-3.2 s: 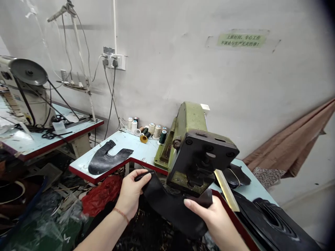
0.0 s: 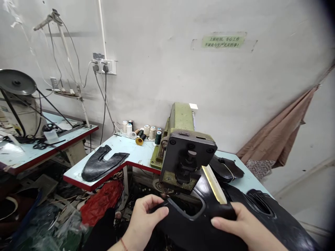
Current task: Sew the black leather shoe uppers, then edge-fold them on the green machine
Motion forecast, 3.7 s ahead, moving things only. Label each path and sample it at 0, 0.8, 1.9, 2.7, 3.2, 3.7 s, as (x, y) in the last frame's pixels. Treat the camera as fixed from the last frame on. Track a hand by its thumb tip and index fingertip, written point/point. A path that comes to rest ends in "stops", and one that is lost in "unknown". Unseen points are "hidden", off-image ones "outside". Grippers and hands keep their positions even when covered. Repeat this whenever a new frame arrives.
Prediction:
black leather shoe upper: (199, 224) (184, 205) (183, 204) (165, 205) (159, 209) (147, 200)
left hand: (170, 208)/(165, 207) (156, 190)/(150, 195) (164, 194)/(160, 205) (145, 171)/(140, 167) (163, 195)/(162, 192) (152, 185)/(150, 181)

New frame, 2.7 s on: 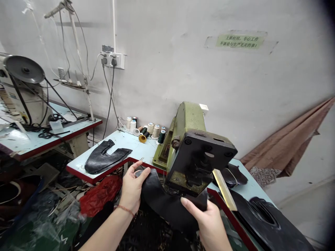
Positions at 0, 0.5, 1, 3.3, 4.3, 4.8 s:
black leather shoe upper: (170, 206) (165, 209) (152, 199) (104, 159) stops
black leather shoe upper: (275, 227) (275, 227) (275, 227) (208, 230) (173, 205) (167, 209)
left hand: (149, 169)/(144, 165) (168, 195)/(165, 192) (156, 184)/(155, 179) (175, 213)/(166, 209) (149, 175)/(144, 173) (171, 197)/(169, 195)
right hand: (183, 198)/(181, 194) (181, 196)/(184, 184) (191, 192)/(191, 187) (218, 221)/(218, 219) (189, 195)/(190, 188) (184, 195)/(182, 186)

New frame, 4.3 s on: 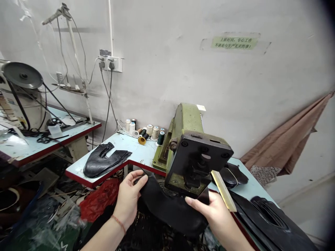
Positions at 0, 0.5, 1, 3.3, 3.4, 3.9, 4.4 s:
black leather shoe upper: (173, 208) (166, 212) (154, 201) (105, 161) stops
black leather shoe upper: (275, 227) (275, 227) (275, 227) (206, 233) (207, 220) (196, 211) (173, 209)
left hand: (148, 178)/(144, 176) (171, 200)/(169, 197) (157, 188)/(153, 185) (172, 213)/(167, 211) (173, 206)/(166, 210) (166, 196)/(159, 202) (151, 176)/(147, 177)
right hand: (189, 196)/(189, 190) (184, 197)/(182, 188) (191, 191)/(189, 179) (219, 222)/(217, 217) (215, 210)/(220, 209) (205, 197)/(217, 203) (187, 200)/(185, 193)

